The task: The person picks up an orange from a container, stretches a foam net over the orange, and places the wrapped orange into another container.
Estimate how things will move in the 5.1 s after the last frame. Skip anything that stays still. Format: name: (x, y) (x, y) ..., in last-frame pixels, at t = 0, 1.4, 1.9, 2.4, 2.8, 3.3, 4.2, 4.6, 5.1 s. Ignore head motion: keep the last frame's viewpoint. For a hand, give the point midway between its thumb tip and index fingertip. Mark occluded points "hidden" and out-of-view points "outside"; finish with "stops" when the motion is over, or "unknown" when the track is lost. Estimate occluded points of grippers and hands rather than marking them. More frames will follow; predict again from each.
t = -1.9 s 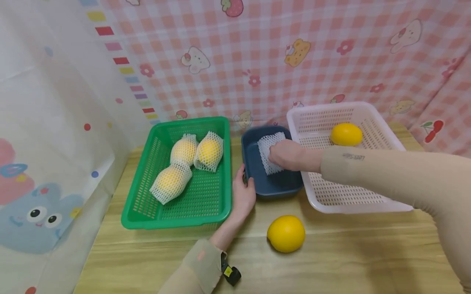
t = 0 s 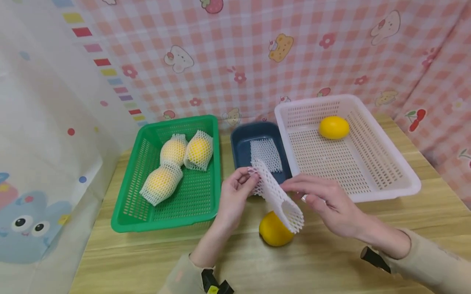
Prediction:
yellow orange: (276, 229) (276, 229) (276, 229) (276, 229) (276, 229) (277, 230) (273, 231) (274, 215) (279, 186)
white foam net sleeve: (277, 196) (275, 210) (279, 217) (279, 221) (280, 226) (279, 230) (273, 223) (276, 202) (283, 169)
left hand: (256, 174) (259, 197) (260, 205) (258, 208) (260, 208) (263, 213) (259, 211) (259, 192) (264, 181)
right hand: (285, 188) (282, 194) (287, 208) (290, 213) (291, 215) (290, 220) (276, 222) (278, 212) (278, 190)

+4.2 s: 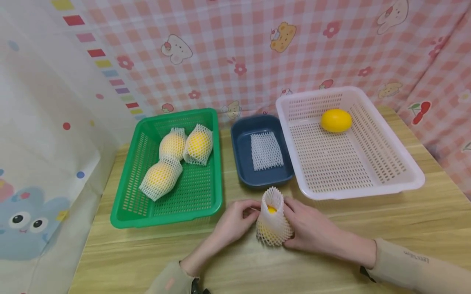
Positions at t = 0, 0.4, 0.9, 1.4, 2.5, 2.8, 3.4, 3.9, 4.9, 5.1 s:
yellow orange: (274, 226) (275, 212) (281, 182) (281, 176) (286, 152) (282, 163) (280, 161) (278, 160) (234, 163) (212, 160)
white foam net sleeve: (274, 218) (277, 198) (284, 164) (281, 157) (283, 150) (279, 160) (276, 162) (276, 162) (234, 165) (212, 161)
left hand: (260, 206) (260, 188) (265, 177) (258, 167) (267, 179) (246, 155) (250, 162) (257, 157) (227, 157) (207, 157)
right hand: (277, 217) (279, 207) (279, 186) (280, 179) (286, 154) (281, 163) (281, 162) (278, 159) (247, 168) (241, 166)

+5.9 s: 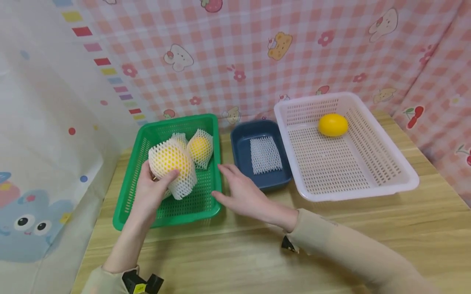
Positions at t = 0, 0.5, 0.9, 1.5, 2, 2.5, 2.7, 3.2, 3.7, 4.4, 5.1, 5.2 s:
yellow orange: (171, 164) (177, 169) (192, 183) (196, 176) (198, 176) (200, 174) (201, 174) (199, 174) (197, 178) stops
white foam net sleeve: (173, 167) (179, 174) (192, 184) (197, 177) (199, 177) (201, 176) (201, 176) (199, 177) (196, 180) stops
left hand: (171, 162) (179, 165) (192, 182) (195, 173) (196, 175) (200, 172) (202, 171) (201, 168) (200, 151) (248, 143) (283, 159) (285, 159)

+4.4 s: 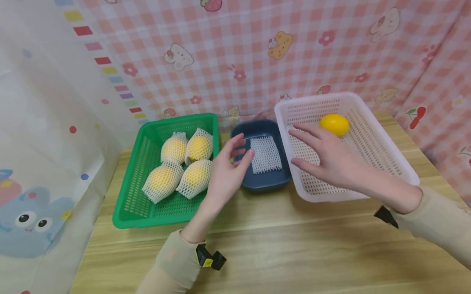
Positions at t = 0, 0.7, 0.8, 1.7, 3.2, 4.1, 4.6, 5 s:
yellow orange: (334, 125) (330, 127) (331, 127) (329, 127) (321, 144) (291, 216) (282, 231) (279, 229)
left hand: (247, 143) (282, 159) (284, 159) stops
right hand: (286, 147) (318, 132) (321, 133) (322, 128) (313, 148) (286, 217) (278, 229) (271, 224)

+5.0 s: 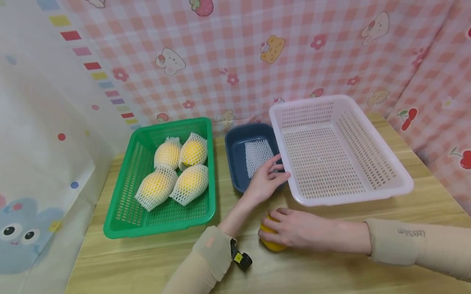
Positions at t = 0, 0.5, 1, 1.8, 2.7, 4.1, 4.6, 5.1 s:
white foam net sleeve: (258, 157) (258, 157) (258, 157) (258, 157) (258, 157) hidden (252, 166) (263, 162)
left hand: (282, 163) (282, 162) (282, 162) (278, 162) (242, 167) (230, 169) (231, 170) (235, 170)
right hand: (268, 229) (266, 230) (266, 230) (271, 231) (260, 174) unknown

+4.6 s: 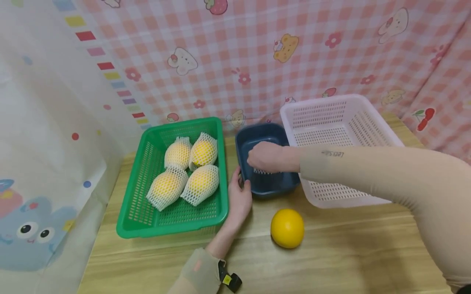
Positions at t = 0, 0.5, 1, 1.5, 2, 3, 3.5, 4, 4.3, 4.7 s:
white foam net sleeve: (263, 167) (275, 163) (274, 164) (282, 175) (294, 191) (282, 218) (279, 225) (289, 232) (290, 229) (289, 227)
left hand: (242, 170) (246, 170) (251, 165) (259, 171) (266, 176) (278, 188) (272, 200) (270, 207) (268, 213) (267, 212)
right hand: (257, 163) (270, 155) (277, 154) (296, 168) (307, 184) (284, 186) (295, 199) (294, 215) (297, 220) (299, 216)

